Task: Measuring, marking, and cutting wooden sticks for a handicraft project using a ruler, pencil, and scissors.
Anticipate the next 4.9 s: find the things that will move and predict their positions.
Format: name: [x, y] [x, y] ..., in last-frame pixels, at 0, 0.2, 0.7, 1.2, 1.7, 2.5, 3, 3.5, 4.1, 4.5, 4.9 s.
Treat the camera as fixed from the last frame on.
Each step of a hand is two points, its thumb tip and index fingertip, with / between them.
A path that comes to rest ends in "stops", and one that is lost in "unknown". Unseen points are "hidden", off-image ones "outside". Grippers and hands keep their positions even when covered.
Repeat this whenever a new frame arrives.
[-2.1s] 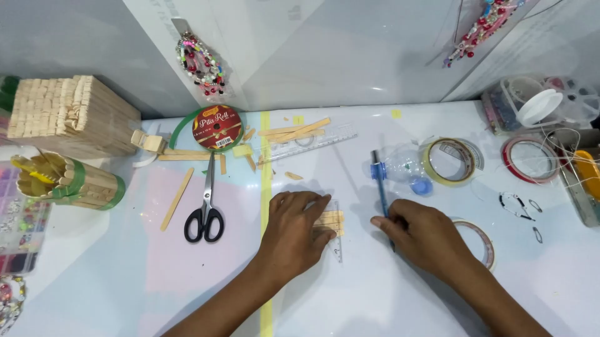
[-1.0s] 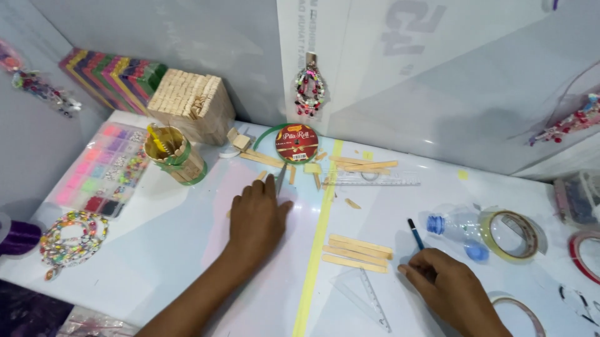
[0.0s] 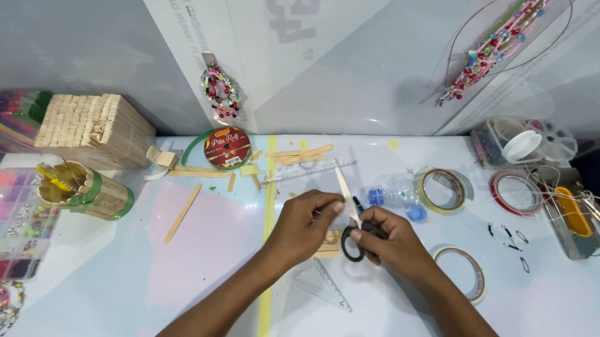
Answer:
black-handled scissors: [354, 214] [364, 216] [365, 207] [354, 215] [354, 211] [344, 223] [336, 230] stops
wooden craft stick: [332, 234] [330, 234] [325, 222] [306, 215] [317, 223] [308, 204] [310, 212] stops
left hand: [339, 205]/[347, 204] [330, 239]/[327, 227] [322, 225]/[321, 226] [311, 220]/[313, 220] [316, 223]/[320, 222] [308, 206]/[314, 211] [314, 210]/[320, 216] [315, 212]/[322, 217] [315, 212]/[322, 218] [315, 212]/[323, 216] [316, 215]/[327, 219]
right hand: [351, 234]/[357, 231] [361, 228]/[370, 229] [368, 226]/[378, 224] [368, 210]/[364, 224] [369, 213]/[365, 222] [349, 244]/[341, 221] [345, 254]/[334, 226] [344, 254]/[334, 225] stops

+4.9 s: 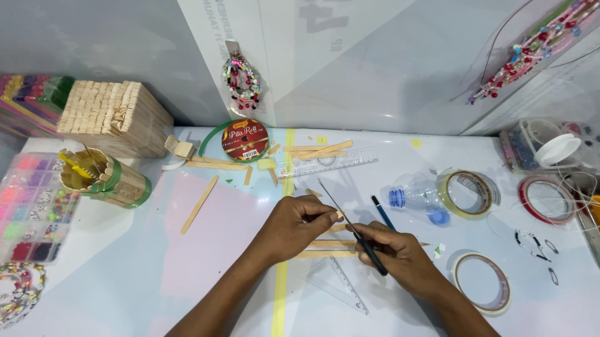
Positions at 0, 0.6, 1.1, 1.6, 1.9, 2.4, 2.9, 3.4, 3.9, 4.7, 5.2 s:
black-handled scissors: [353, 229] [352, 228] [385, 204] [395, 198] [395, 199] [397, 196] [375, 214] [367, 224] stops
wooden craft stick: [333, 215] [333, 216] [331, 204] [336, 149] [332, 147] [322, 155] stops
wooden craft stick: [336, 228] [336, 228] [336, 228] [336, 228] [336, 228] [355, 230] [364, 201] [367, 195] [365, 196] stops
left hand: [336, 214]/[347, 218] [337, 215]/[345, 218] [334, 205]/[340, 205] [328, 147]/[337, 149] [328, 146]/[336, 138] [337, 230]/[337, 232] [346, 206]/[350, 205] stops
right hand: [359, 255]/[348, 223] [359, 256]/[348, 224] [389, 230]/[378, 202] [396, 225]/[385, 197] [398, 225]/[388, 196] [399, 224]/[388, 195] [378, 239]/[368, 211] [372, 249]/[358, 221] stops

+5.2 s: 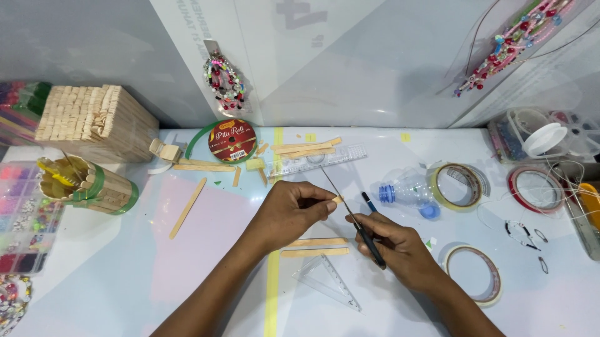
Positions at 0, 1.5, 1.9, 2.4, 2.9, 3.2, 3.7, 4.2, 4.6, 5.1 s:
black-handled scissors: [354, 220] [387, 194] [390, 192] [389, 192] [393, 192] [392, 191] [405, 189] [402, 191] [402, 192] [371, 210]
clear straight ruler: [318, 162] [318, 162] [336, 160] [340, 167] [342, 182] [342, 181] [278, 205] [251, 211] [231, 248] [231, 248]
wooden craft stick: [331, 201] [320, 146] hidden hidden hidden hidden hidden hidden hidden hidden
wooden craft stick: [317, 242] [317, 242] [317, 242] [317, 242] [317, 242] [317, 242] [317, 242] [317, 242] [343, 248] [329, 208]
left hand: [333, 204]/[338, 203] [317, 143]/[323, 141] [328, 173]/[319, 162] [326, 167]/[319, 173] [332, 189]/[335, 170] [329, 185]/[341, 161] [284, 192]/[279, 164] [274, 242]/[278, 224] [331, 246]/[329, 250] [328, 208]/[335, 208]
right hand: [358, 245]/[347, 216] [389, 222]/[381, 193] [393, 220]/[384, 191] [394, 219]/[384, 191] [396, 217]/[385, 190] [395, 217]/[384, 190] [407, 219]/[395, 188] [405, 219]/[393, 189] [405, 220]/[393, 189] [375, 236]/[364, 206]

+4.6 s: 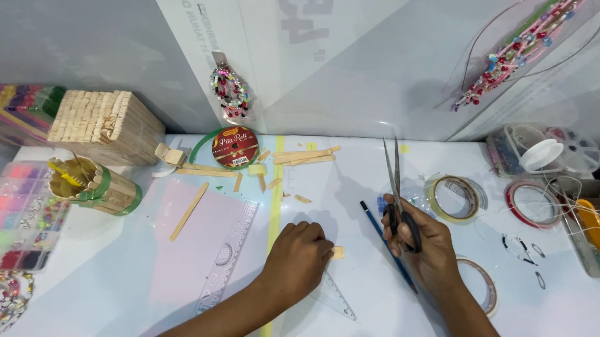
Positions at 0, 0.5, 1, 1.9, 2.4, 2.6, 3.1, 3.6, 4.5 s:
black-handled scissors: [397, 199] [367, 217] [353, 231] [351, 227] stops
wooden craft stick: [337, 250] [327, 210] [328, 208] [330, 208] [330, 208] [329, 207] [329, 205] [326, 211] [327, 211]
left hand: [327, 251]/[325, 255] [324, 213]/[332, 213] [326, 211]/[334, 208] [329, 211]/[337, 210] [329, 210]/[337, 208] [328, 209]/[337, 208] [329, 205]/[334, 211] [330, 210]/[335, 219] [329, 208]/[337, 215]
right hand: [399, 227]/[389, 196] [370, 242]/[361, 213] [355, 254]/[343, 226] stops

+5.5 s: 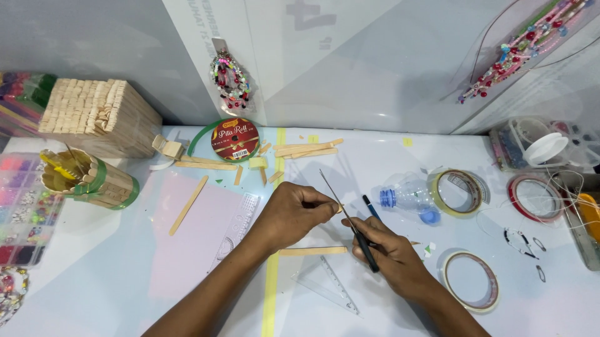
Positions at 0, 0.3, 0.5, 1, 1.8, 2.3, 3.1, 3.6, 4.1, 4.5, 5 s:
black-handled scissors: [350, 222] [349, 222] [360, 218] [407, 189] [402, 191] [364, 224] [361, 225] [359, 225] [359, 222] [357, 221] [355, 225]
wooden craft stick: [335, 208] [335, 209] [333, 208] [333, 155] [316, 161] stops
wooden craft stick: [313, 251] [313, 251] [313, 251] [313, 251] [344, 247] [342, 197] [345, 204] [344, 203] [344, 201] [343, 201] [341, 207]
left hand: [334, 206]/[341, 211] [334, 208]/[343, 212] [338, 206]/[341, 211] [331, 155]/[332, 158] [335, 245]/[337, 250] [341, 199]/[344, 201] [346, 207]/[348, 208] [344, 206]/[347, 209] [343, 203]/[345, 205] [343, 203]/[344, 206] [342, 209]/[343, 216]
right hand: [354, 248]/[344, 219] [355, 247]/[343, 218] [363, 241]/[350, 216] [409, 213]/[396, 186] [404, 217]/[391, 190] [369, 249]/[354, 221] [362, 251]/[350, 222] [361, 249]/[350, 220] [362, 248]/[350, 219] [361, 247]/[349, 218] [356, 250]/[345, 222]

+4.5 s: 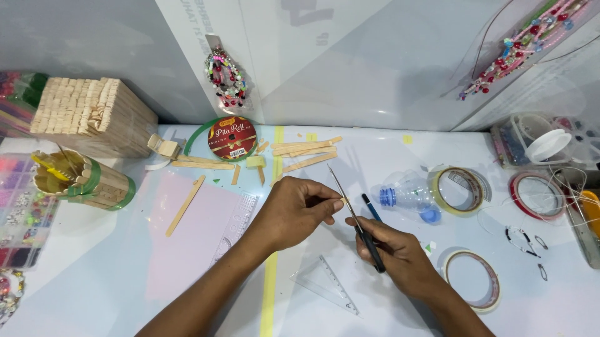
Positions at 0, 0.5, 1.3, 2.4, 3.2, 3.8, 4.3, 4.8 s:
black-handled scissors: [356, 221] [354, 225] [352, 224] [365, 205] [356, 251] [361, 254] [364, 255] [376, 257]
wooden craft stick: [341, 201] [339, 208] [337, 207] [313, 202] [323, 146] hidden hidden hidden
left hand: [341, 203]/[343, 206] [341, 210]/[341, 217] [340, 209]/[340, 215] [317, 168]/[306, 139] [330, 153]/[332, 143] [317, 165]/[313, 151] [303, 169]/[312, 155] [194, 168]/[201, 168]
right hand: [360, 248]/[348, 218] [355, 251]/[343, 221] [356, 251]/[346, 220] [365, 233]/[363, 210] [369, 271]/[363, 250] [378, 275]/[367, 252] [380, 279]/[372, 255] [389, 292]/[389, 263]

